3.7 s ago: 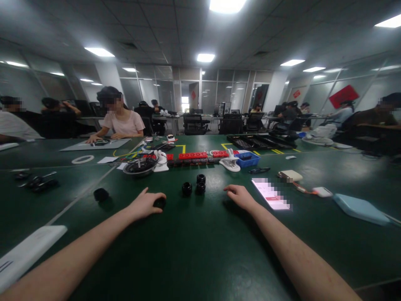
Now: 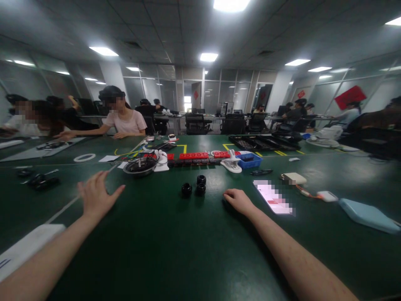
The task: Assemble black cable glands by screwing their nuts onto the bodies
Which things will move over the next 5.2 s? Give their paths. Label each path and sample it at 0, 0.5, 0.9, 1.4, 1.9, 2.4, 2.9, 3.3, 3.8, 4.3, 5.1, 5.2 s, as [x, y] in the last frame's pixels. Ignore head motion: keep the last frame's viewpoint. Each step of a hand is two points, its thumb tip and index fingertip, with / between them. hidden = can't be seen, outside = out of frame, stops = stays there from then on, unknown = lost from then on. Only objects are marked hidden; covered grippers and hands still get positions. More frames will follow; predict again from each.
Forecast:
black cable gland: [201, 181] [201, 181] [201, 181] [207, 179] [219, 181] [235, 196] [228, 227] [200, 247] [188, 232] stops
left hand: [124, 184]/[108, 172] [217, 279]/[223, 235] [217, 277]/[222, 233] [216, 274]/[221, 232] unknown
right hand: [225, 195]/[223, 197] [224, 196]/[222, 196] [205, 177]/[205, 174] [203, 174]/[203, 173] [215, 177]/[215, 176] [232, 198]/[227, 190] [226, 234]/[214, 220] [205, 259]/[189, 247] [187, 244]/[184, 228] [188, 239]/[182, 226] [187, 245]/[183, 224] [185, 246]/[183, 224]

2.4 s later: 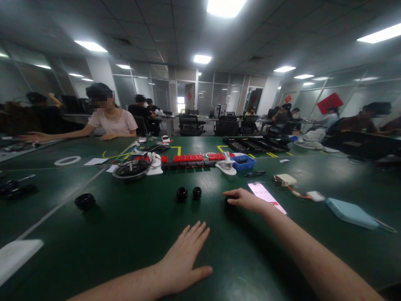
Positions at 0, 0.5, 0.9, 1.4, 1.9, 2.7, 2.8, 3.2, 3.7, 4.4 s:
black cable gland: [231, 199] [226, 233] [198, 257] [184, 241] [184, 242] [184, 241] [185, 241] [183, 242] [181, 245] [182, 228]
left hand: [212, 274]/[212, 230] [210, 277]/[203, 220] [204, 285]/[207, 233] [190, 262]/[190, 234] [186, 260]/[193, 238] [189, 261]/[192, 236] [188, 261]/[192, 236] [186, 258]/[189, 236] [186, 258]/[192, 237] [185, 243]/[185, 230]
right hand: [228, 201]/[222, 194] [224, 240]/[211, 227] [203, 271]/[186, 259] [184, 255]/[180, 237] [185, 249]/[178, 235] [183, 255]/[179, 233] [182, 257]/[179, 233] [188, 252]/[176, 235] [186, 261]/[170, 242] [190, 251]/[180, 240]

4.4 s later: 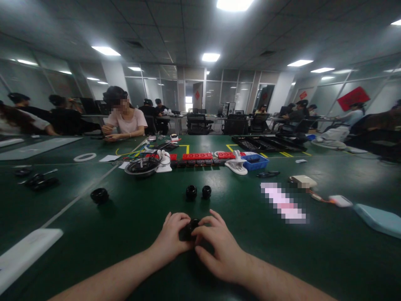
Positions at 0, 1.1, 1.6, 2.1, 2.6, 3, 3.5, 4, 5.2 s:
black cable gland: [192, 227] [195, 234] [193, 239] [191, 239] [190, 239] [190, 232] [193, 230] [194, 233] [197, 233]
left hand: [196, 243]/[195, 229] [198, 251]/[197, 230] [196, 250]/[201, 231] [196, 251]/[199, 227] [197, 250]/[199, 232] [194, 243]/[194, 227] [196, 244]/[194, 226] [197, 247]/[196, 228] [104, 197]/[108, 192]
right hand: [201, 252]/[191, 240] [191, 254]/[194, 226] [197, 252]/[187, 226] [190, 255]/[184, 224] [192, 263]/[181, 242] [196, 252]/[187, 232] [196, 241]/[194, 218] [191, 246]/[194, 226] [193, 244]/[193, 225]

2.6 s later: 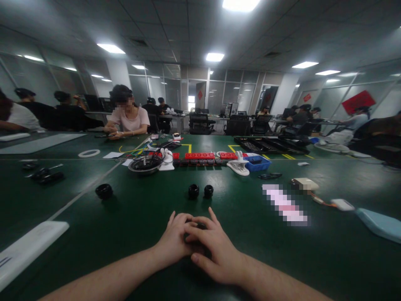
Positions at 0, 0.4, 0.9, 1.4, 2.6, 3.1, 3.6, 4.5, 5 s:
black cable gland: [105, 191] [105, 191] [105, 191] [105, 191] [106, 191] [100, 191] [91, 192] stops
black cable gland: [192, 236] [192, 229] [195, 228] [196, 231] [200, 230] [201, 231] [200, 230] [195, 231] [190, 231]
left hand: [199, 247]/[200, 230] [195, 240]/[196, 224] [198, 241]/[196, 224] [199, 244]/[198, 226] [108, 193]/[112, 187] [117, 186]/[117, 177] [196, 242]/[191, 217] [198, 245]/[198, 226] [196, 245]/[197, 227]
right hand: [194, 259]/[184, 239] [198, 249]/[190, 229] [199, 238]/[196, 216] [194, 243]/[196, 223] [195, 242]/[196, 223] [195, 242]/[196, 222] [197, 242]/[195, 220] [193, 244]/[192, 217] [189, 251]/[186, 223]

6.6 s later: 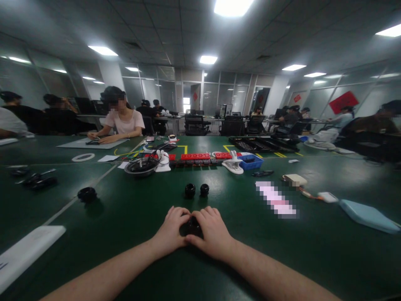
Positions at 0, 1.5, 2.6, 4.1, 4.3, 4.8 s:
left hand: [193, 238]/[194, 221] [194, 239]/[195, 226] [195, 238]/[195, 224] [190, 230]/[188, 220] [189, 230]/[189, 219] [189, 236]/[193, 223]
right hand: [188, 238]/[192, 218] [194, 237]/[189, 216] [188, 249]/[180, 224] [196, 232]/[191, 217] [194, 231]/[192, 211] [188, 236]/[190, 214]

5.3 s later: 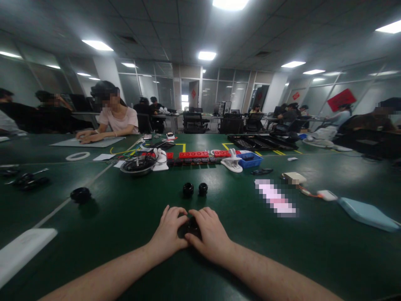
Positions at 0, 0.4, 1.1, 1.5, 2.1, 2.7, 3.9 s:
left hand: [188, 238]/[191, 224] [189, 238]/[192, 224] [191, 239]/[191, 225] [191, 238]/[191, 225] [192, 238]/[191, 221] [192, 238]/[192, 222] [191, 230]/[186, 220]
right hand: [188, 236]/[188, 213] [188, 238]/[189, 219] [190, 235]/[190, 216] [190, 235]/[190, 216] [186, 242]/[186, 213] [181, 256]/[177, 226] [189, 237]/[190, 209]

